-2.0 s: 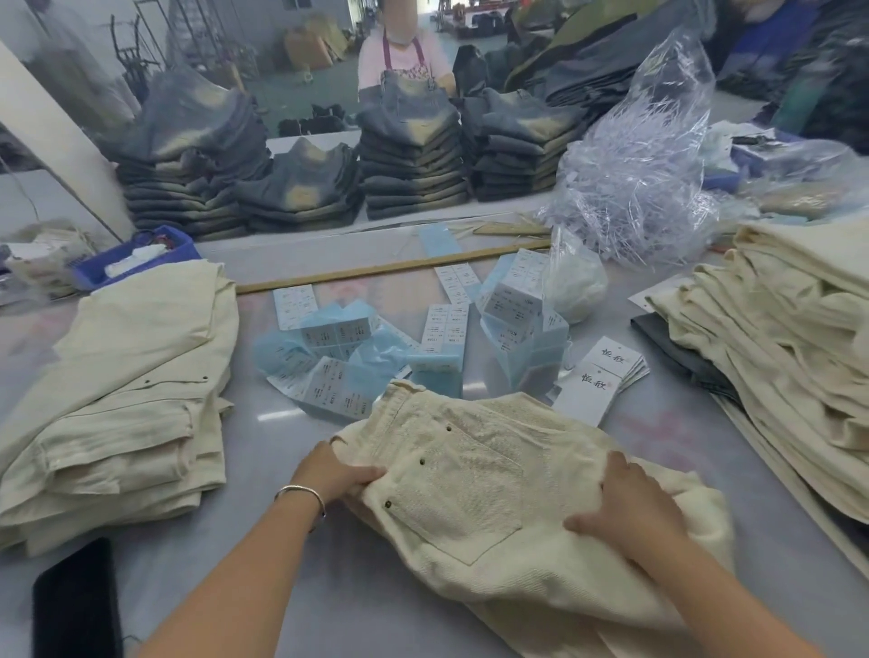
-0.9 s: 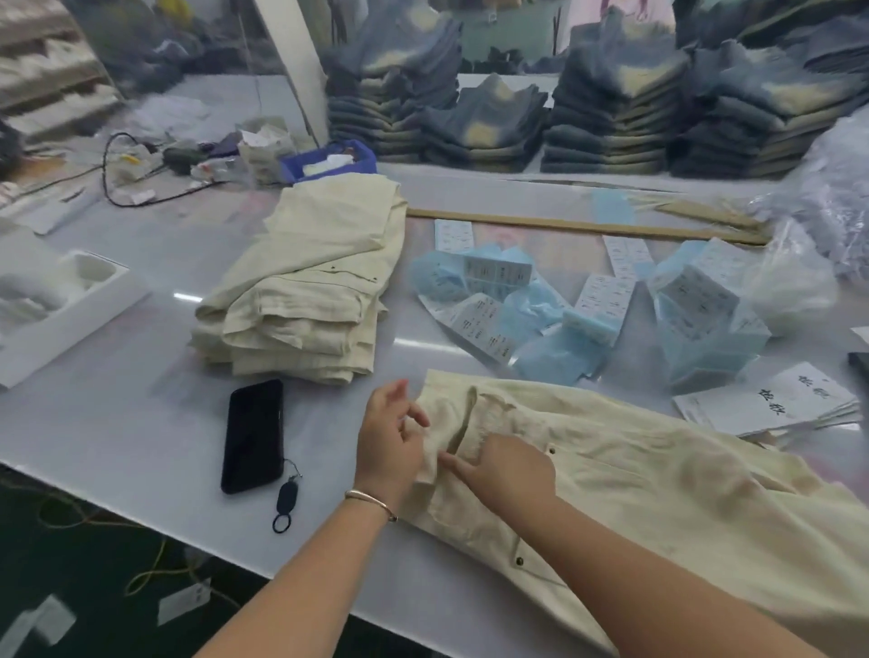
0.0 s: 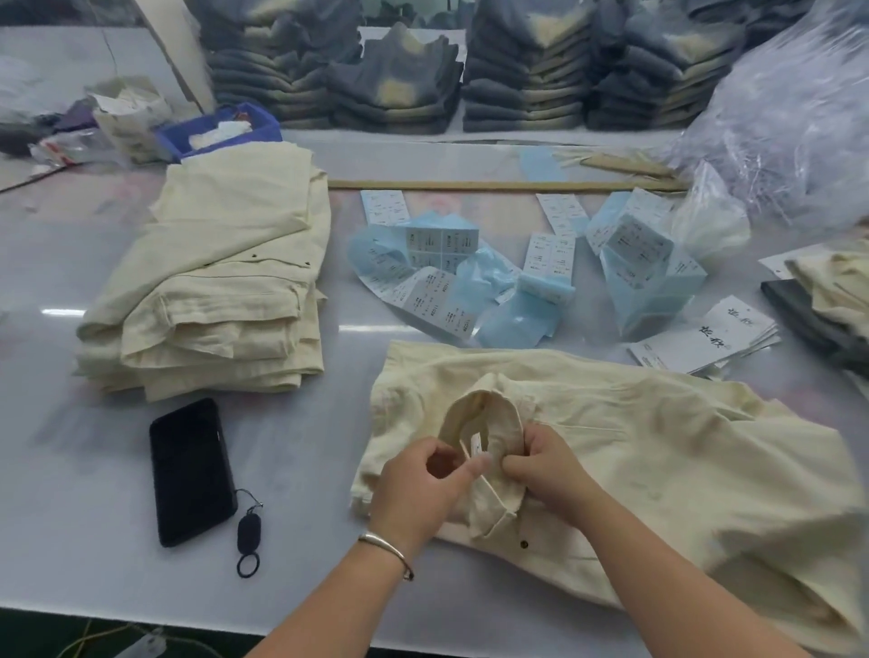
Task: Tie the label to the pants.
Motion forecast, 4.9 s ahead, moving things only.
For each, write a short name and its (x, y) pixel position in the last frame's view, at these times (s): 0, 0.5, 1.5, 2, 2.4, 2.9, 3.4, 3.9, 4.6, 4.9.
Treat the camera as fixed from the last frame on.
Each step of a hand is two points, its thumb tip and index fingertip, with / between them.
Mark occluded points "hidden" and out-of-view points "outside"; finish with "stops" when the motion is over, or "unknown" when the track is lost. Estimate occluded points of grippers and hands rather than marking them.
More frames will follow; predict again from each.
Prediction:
cream pants: (611, 482) (608, 478) (604, 478) (604, 478) (616, 477) (598, 478) (544, 443) stops
white hang tag: (703, 338) (703, 338) (703, 338) (703, 338) (703, 338) (703, 338) (703, 338) (713, 334) (731, 309) (739, 317)
left hand: (490, 457)/(463, 462) (506, 479)/(486, 453) (498, 467)/(479, 470) (492, 471)/(484, 468) (527, 419)/(527, 413) (520, 407)/(519, 415) (615, 394)/(639, 385) (704, 362)/(673, 329) (742, 334)/(706, 315) (755, 325)/(716, 327)
right hand: (504, 471)/(499, 473) (517, 462)/(510, 459) (494, 448)/(504, 449) (527, 471)/(538, 472) (576, 456)/(591, 460) (653, 458)/(646, 460) (741, 348)/(739, 334) (695, 342)/(750, 303) (758, 312)/(765, 298) (747, 330)/(747, 323)

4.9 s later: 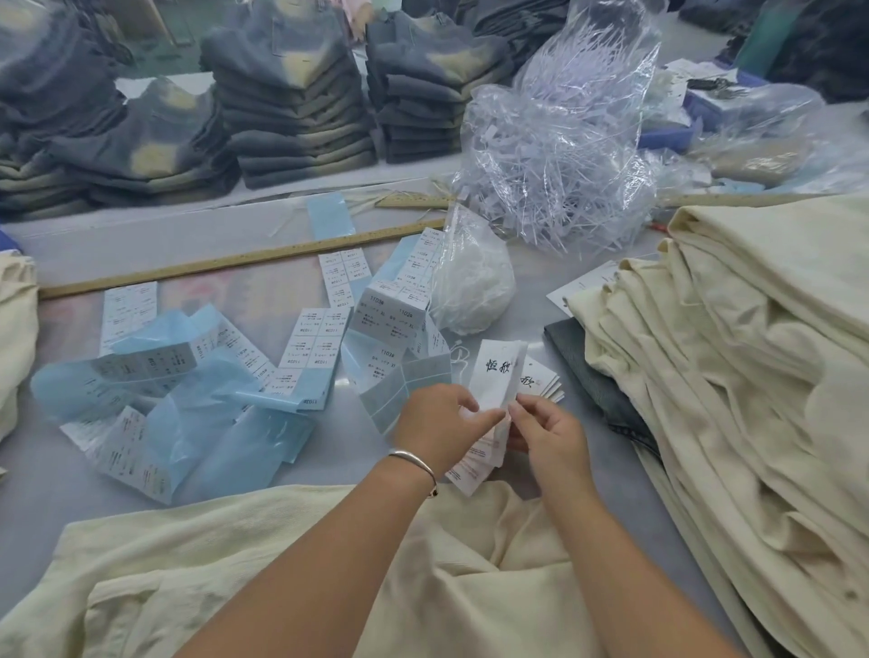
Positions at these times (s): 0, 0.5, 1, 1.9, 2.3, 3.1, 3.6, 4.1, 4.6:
white hang tag: (492, 396) (483, 413) (461, 402) (291, 467) (267, 445) (160, 481) (163, 482) (173, 488) (189, 483)
blue sticker backing strip: (147, 404) (147, 404) (147, 404) (147, 404) (147, 404) (122, 405) stops
left hand: (505, 406)/(477, 408) (452, 392)/(450, 403) (443, 398)/(443, 411) (319, 531)/(311, 505) (97, 472)/(78, 476) (52, 431)/(9, 416) (94, 450)/(91, 426) (115, 454)/(114, 436) (114, 454)/(110, 454)
right hand: (507, 408)/(501, 402) (509, 404)/(519, 406) (470, 410)/(490, 373) (311, 448)/(303, 478) (279, 438)/(250, 453) (135, 444)/(138, 455) (137, 429)/(155, 434) (126, 429)/(155, 437) (153, 425)/(161, 439)

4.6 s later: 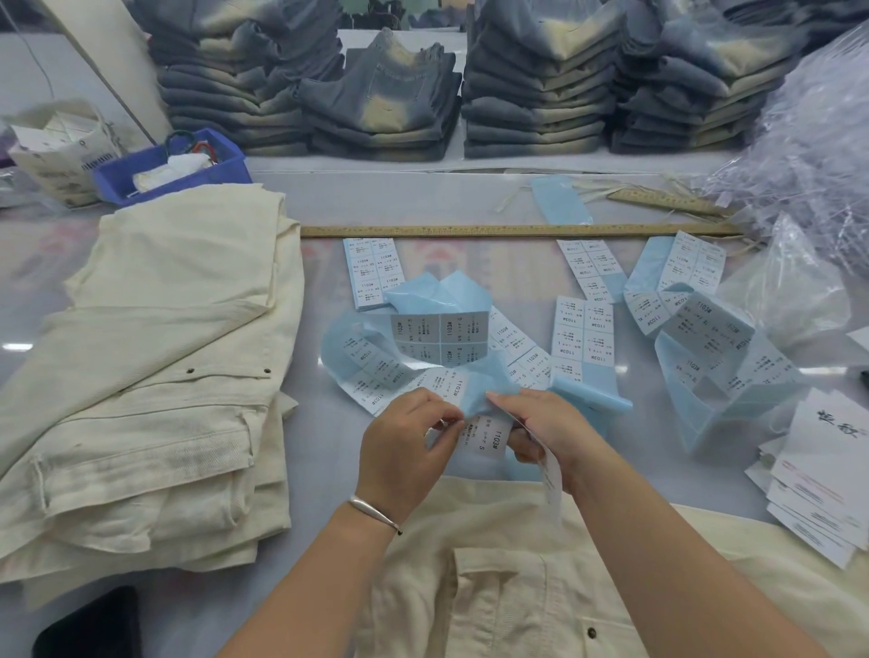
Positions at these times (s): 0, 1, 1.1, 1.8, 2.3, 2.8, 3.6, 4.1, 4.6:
white hang tag: (547, 468) (712, 540) (759, 580) outside outside outside (827, 591) (770, 571) (796, 582)
small white size sticker: (478, 434) (573, 509) (680, 556) outside outside outside (824, 583) (758, 551) (791, 567)
left hand: (458, 418)/(458, 418) (584, 573)/(514, 499) (706, 628)/(614, 520) outside outside outside outside/(860, 572) (798, 560)/(726, 515) (805, 594)/(812, 557)
right hand: (487, 396)/(489, 411) (713, 486)/(712, 507) (748, 508)/(769, 541) outside outside outside (842, 486)/(853, 533) (775, 404)/(759, 392) (840, 408)/(846, 418)

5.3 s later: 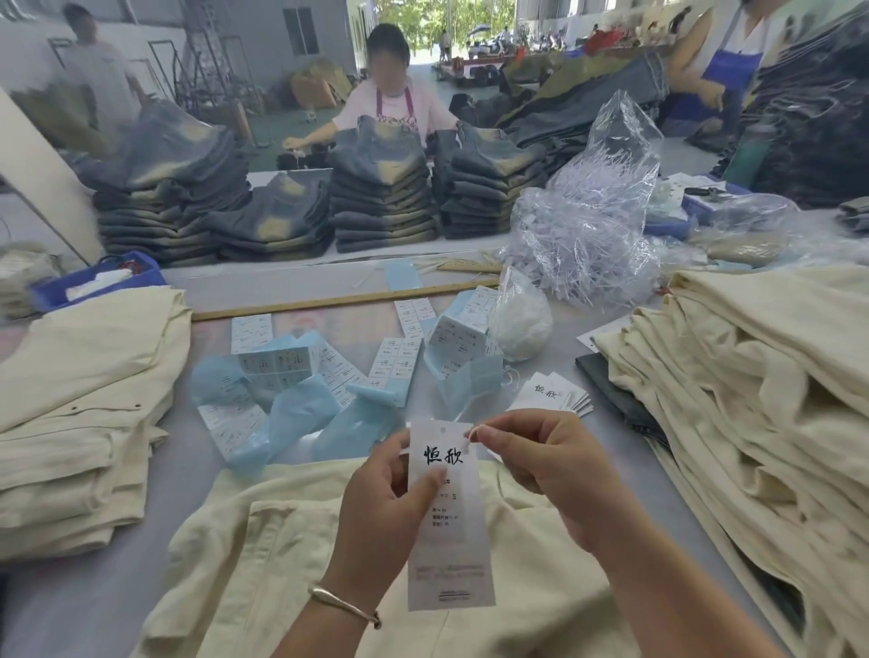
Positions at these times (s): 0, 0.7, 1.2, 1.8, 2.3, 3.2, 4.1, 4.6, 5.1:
cream pants: (407, 570) (407, 570) (407, 570) (407, 570) (407, 570) (407, 570) (453, 570) (445, 574) (423, 578)
white hang tag: (448, 516) (466, 580) (455, 554) (439, 551) (469, 535) (497, 527) (333, 487) stops
small white size sticker: (445, 510) (459, 573) (448, 558) (437, 541) (463, 528) hidden (426, 557) hidden hidden
thin white tag string: (471, 434) (491, 420) (484, 468) (498, 459) (478, 445) (408, 488) (276, 526) (267, 507) (273, 504)
left hand: (444, 464)/(436, 426) (478, 518)/(490, 505) (474, 515)/(471, 519) (443, 487)/(432, 502) (463, 473)/(474, 455) (409, 482)/(408, 488) (240, 550)/(247, 527) (263, 504)/(257, 507) (266, 502)/(263, 506)
right hand: (479, 431)/(471, 440) (494, 423)/(483, 432) (499, 488)/(463, 455) (488, 450)/(498, 464) (477, 441)/(484, 453) (481, 441)/(466, 402) (293, 526)/(282, 533) (270, 509)/(263, 519) (279, 509)/(267, 508)

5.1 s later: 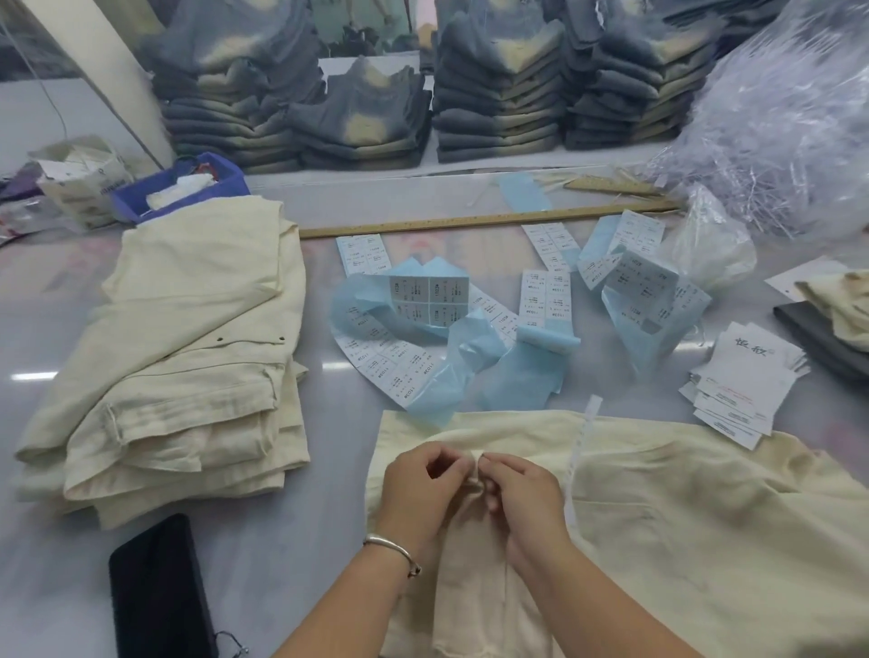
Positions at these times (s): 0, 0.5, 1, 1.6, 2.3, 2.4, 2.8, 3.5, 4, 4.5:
white hang tag: (578, 461) (578, 461) (533, 449) (589, 462) (574, 477) (575, 478) (578, 478) (542, 478) (538, 479) (535, 480)
thin white tag string: (477, 465) (466, 458) (465, 442) (476, 435) (498, 454) (505, 454) (513, 458) (518, 449) (517, 455) (512, 464)
left hand: (466, 462)/(469, 467) (453, 444)/(457, 447) (449, 416)/(457, 417) (453, 432)/(462, 428) (484, 452)/(496, 445) (492, 454)/(502, 450) (502, 458)/(505, 462) (513, 446)/(512, 453) (516, 449)/(513, 456) (510, 471)/(503, 466)
right hand: (479, 469)/(476, 471) (485, 464)/(469, 469) (557, 461)/(543, 449) (534, 414)/(533, 421) (524, 459)/(518, 459) (526, 455)/(520, 468) (529, 458)/(525, 464) (522, 454)/(518, 446) (524, 457)/(519, 449) (518, 470)/(525, 443)

